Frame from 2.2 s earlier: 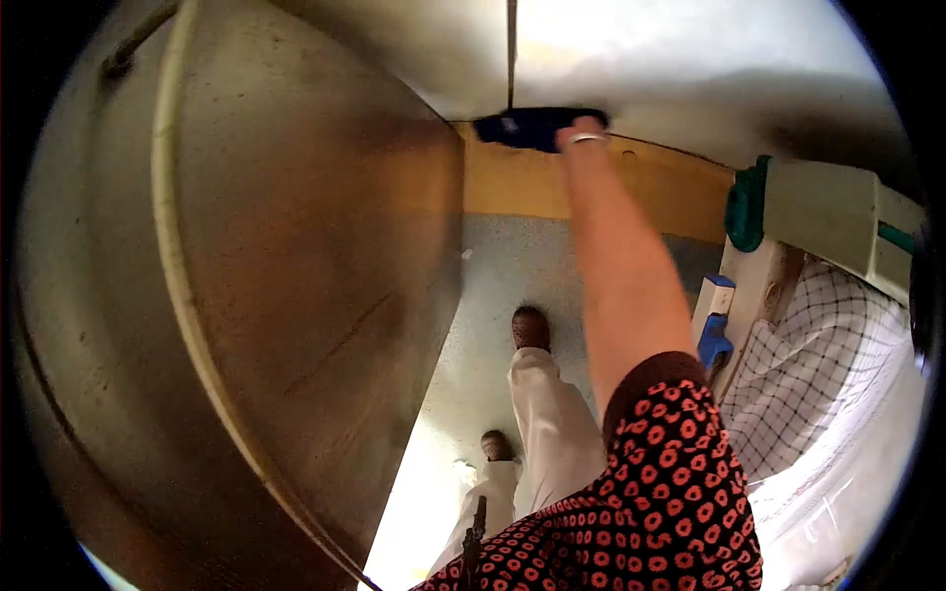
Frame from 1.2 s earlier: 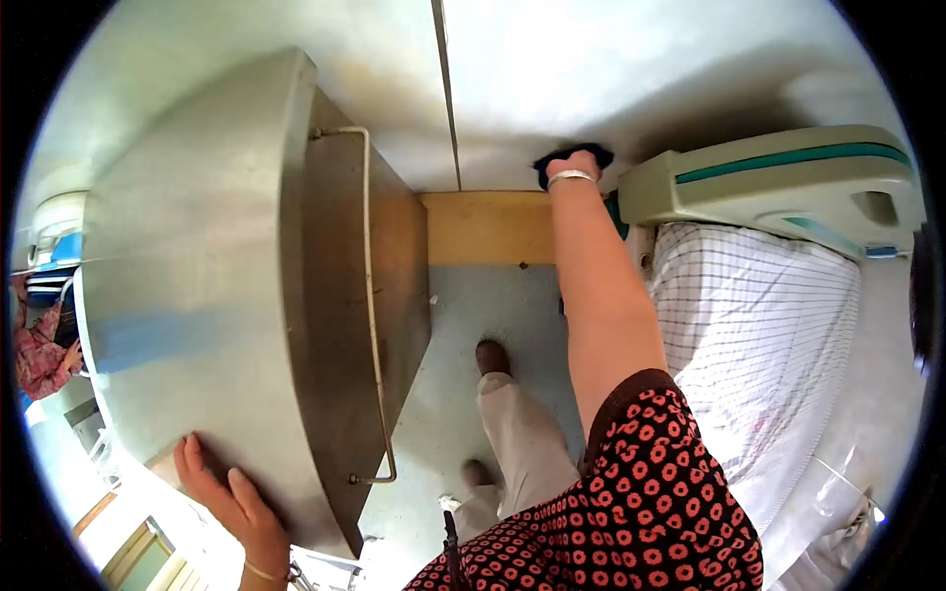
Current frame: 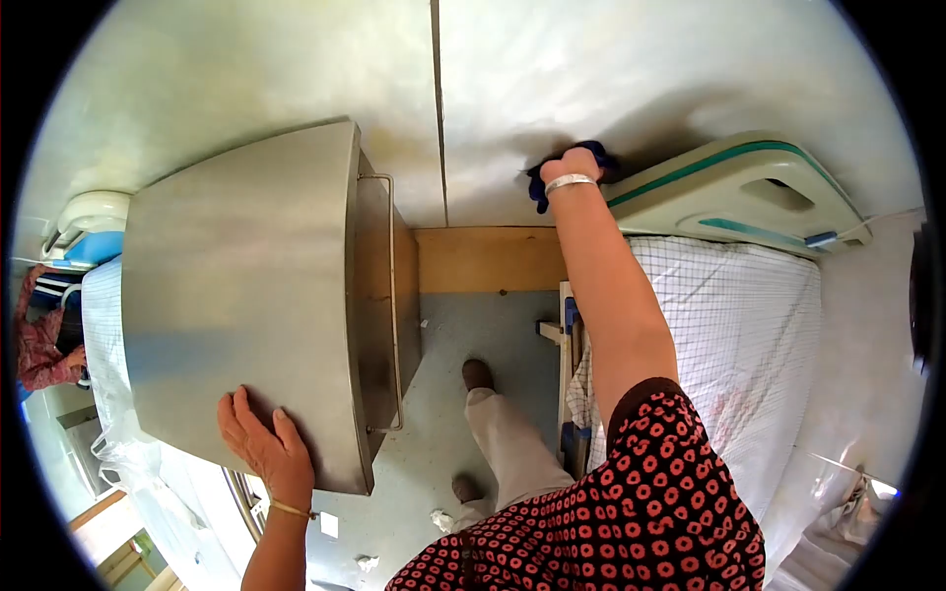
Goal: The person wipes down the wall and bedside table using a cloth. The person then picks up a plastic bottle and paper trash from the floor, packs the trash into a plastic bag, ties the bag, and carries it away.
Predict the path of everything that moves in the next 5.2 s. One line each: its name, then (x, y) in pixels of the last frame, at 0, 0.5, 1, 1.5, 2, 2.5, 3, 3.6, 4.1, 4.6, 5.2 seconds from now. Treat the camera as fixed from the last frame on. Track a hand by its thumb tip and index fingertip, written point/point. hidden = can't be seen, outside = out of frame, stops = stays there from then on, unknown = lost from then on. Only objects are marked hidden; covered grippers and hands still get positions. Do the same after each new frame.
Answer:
dark blue cloth: (569, 165) (550, 164) (554, 155) (557, 155) (554, 163) (561, 154) (558, 156) (563, 153) (556, 166) (555, 164) (425, 276)
right hand: (549, 165)/(563, 164) (575, 148)/(576, 152) (579, 132)/(580, 134) (580, 132)/(584, 134) (578, 142)/(581, 142) (582, 134)/(584, 136) (581, 131)/(586, 130) (590, 134)/(591, 138) (580, 131)/(586, 131) (598, 143)/(604, 140) (446, 258)/(444, 248)

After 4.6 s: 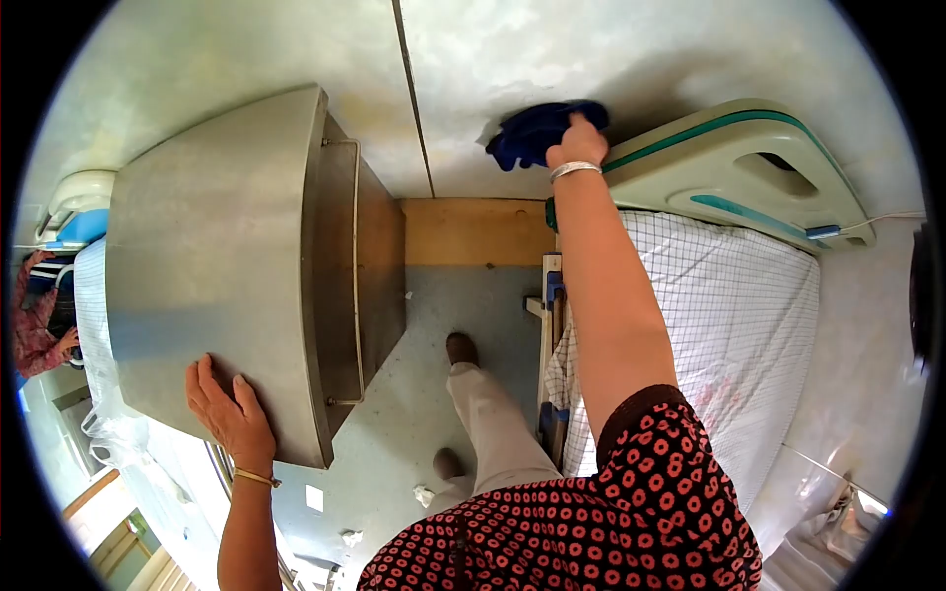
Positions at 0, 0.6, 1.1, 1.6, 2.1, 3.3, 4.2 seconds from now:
dark blue cloth: (538, 131) (402, 246) (434, 231) (555, 52) (420, 177) (567, 109) (314, 271)
right hand: (584, 110)/(591, 109) (424, 227)/(422, 217) (458, 244)/(443, 224) (608, 48)/(643, 62) (441, 187)/(452, 178) (574, 89)/(577, 101) (342, 221)/(321, 213)

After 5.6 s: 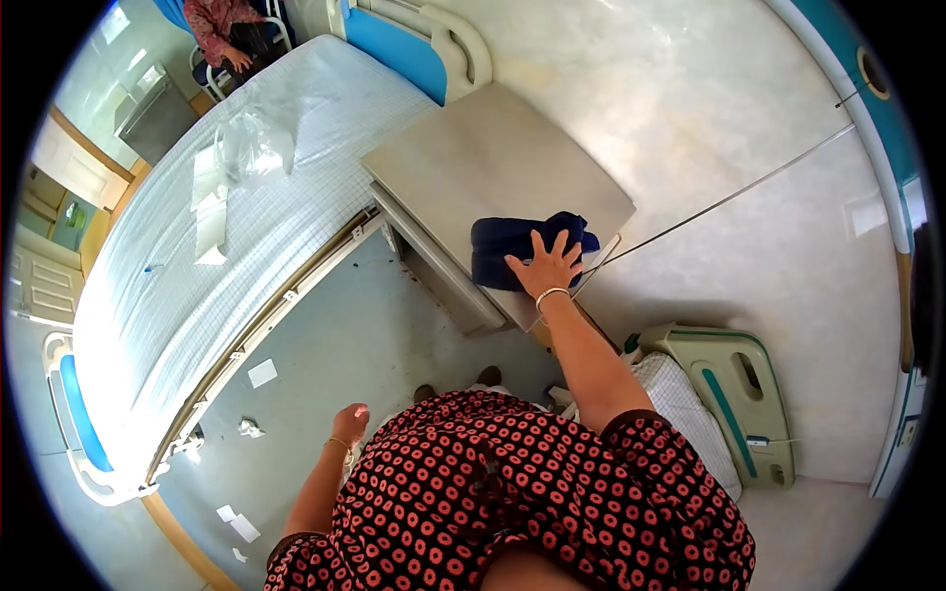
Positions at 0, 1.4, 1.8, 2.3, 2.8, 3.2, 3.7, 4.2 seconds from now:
dark blue cloth: (525, 248) (398, 156) (519, 250) (533, 236) (534, 234) (535, 235) (538, 241) (483, 219)
translucent plastic bag: (259, 145) (259, 145) (259, 145) (259, 145) (259, 145) (266, 147) (235, 169) (160, 218)
left hand: (367, 415)/(364, 409) (328, 369)/(328, 367) (317, 306)/(319, 306) (407, 235)/(414, 242) (232, 129)/(207, 136) (253, 132)/(238, 140) (221, 151)/(219, 155) (142, 219)/(141, 219)
right hand: (516, 261)/(541, 232) (409, 172)/(408, 150) (523, 263)/(531, 240) (538, 246)/(550, 230) (540, 247)/(551, 232) (540, 247)/(552, 232) (546, 249)/(556, 233) (481, 223)/(500, 225)

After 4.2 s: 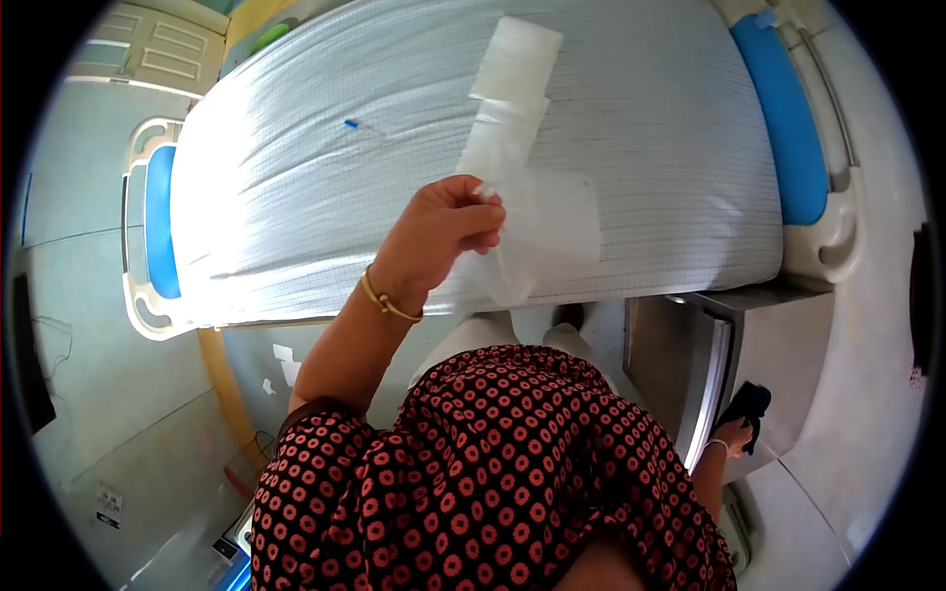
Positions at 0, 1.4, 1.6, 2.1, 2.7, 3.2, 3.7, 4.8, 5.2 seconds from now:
dark blue cloth: (746, 409) (340, 326) (300, 350) (298, 267) (348, 188) (248, 214) (217, 284) (223, 314) (223, 318)
translucent plastic bag: (538, 233) (297, 421) (298, 427) (263, 417) (217, 280) (238, 226) (243, 233) (239, 239) (236, 247)
small blue-tipped plastic piece: (352, 124) (352, 124) (352, 124) (352, 124) (352, 124) (352, 124) (352, 124) (255, 267) hidden
left hand: (499, 211)/(495, 209) (272, 446)/(278, 449) (283, 453)/(288, 453) (238, 443)/(241, 437) (184, 315)/(191, 305) (217, 267)/(217, 249) (204, 300)/(218, 282) (211, 329)/(230, 300) (213, 334)/(228, 306)
right hand: (744, 418)/(748, 424) (340, 296)/(326, 297) (287, 322)/(289, 324) (289, 238)/(288, 245) (341, 162)/(339, 171) (240, 202)/(239, 208) (272, 171)/(277, 167) (250, 274)/(251, 280) (227, 242)/(226, 229)

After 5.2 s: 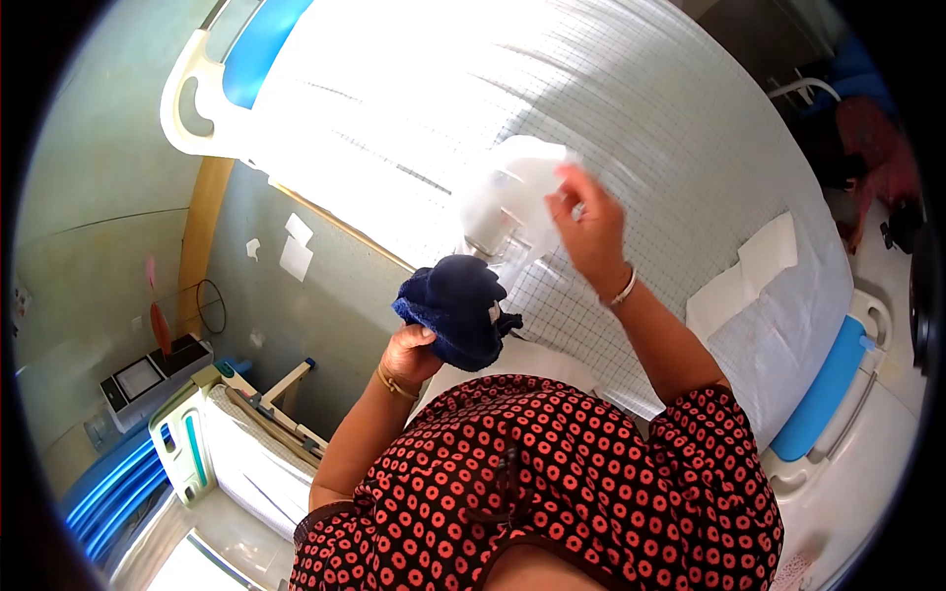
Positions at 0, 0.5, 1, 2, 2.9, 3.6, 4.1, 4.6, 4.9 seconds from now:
dark blue cloth: (457, 310) (409, 312) (243, 337) (183, 333) (139, 192) (164, 43) (164, 74) (150, 170) (162, 221)
translucent plastic bag: (517, 199) (442, 217) (231, 287) (178, 232) (227, 96) (204, 43) (188, 70) (174, 174) (169, 252)
left hand: (433, 334)/(459, 284) (384, 330)/(426, 281) (229, 352)/(251, 313) (177, 334)/(185, 328) (138, 190)/(141, 191) (161, 32)/(175, 32) (169, 69)/(177, 73) (152, 173)/(158, 186) (170, 221)/(173, 235)
right hand: (542, 204)/(547, 179) (442, 269)/(430, 252) (257, 304)/(251, 278) (174, 198)/(176, 201) (230, 89)/(236, 87) (215, 32)/(217, 34) (185, 74)/(194, 74) (178, 183)/(180, 180) (152, 245)/(167, 238)

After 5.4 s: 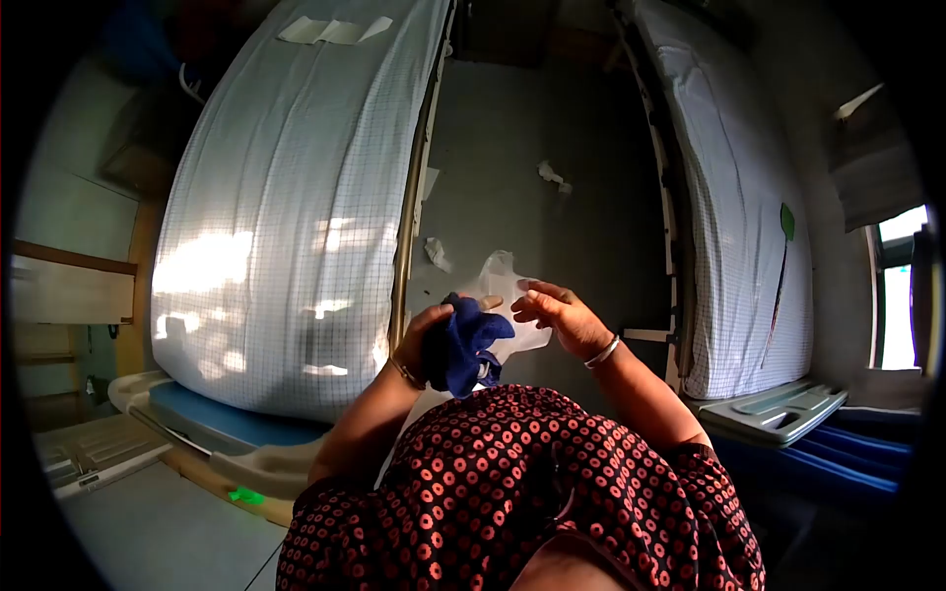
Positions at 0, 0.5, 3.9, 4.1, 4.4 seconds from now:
dark blue cloth: (464, 344) (446, 200) hidden hidden (357, 122)
translucent plastic bag: (508, 304) (454, 148) hidden hidden (361, 125)
clear plastic bottle with yellow-green cap: (565, 189) (565, 189) hidden (565, 264) (576, 250)
left hand: (446, 301)/(484, 296) (416, 167)/(452, 177) unknown
right hand: (528, 289)/(516, 285) (468, 155)/(469, 178) unknown

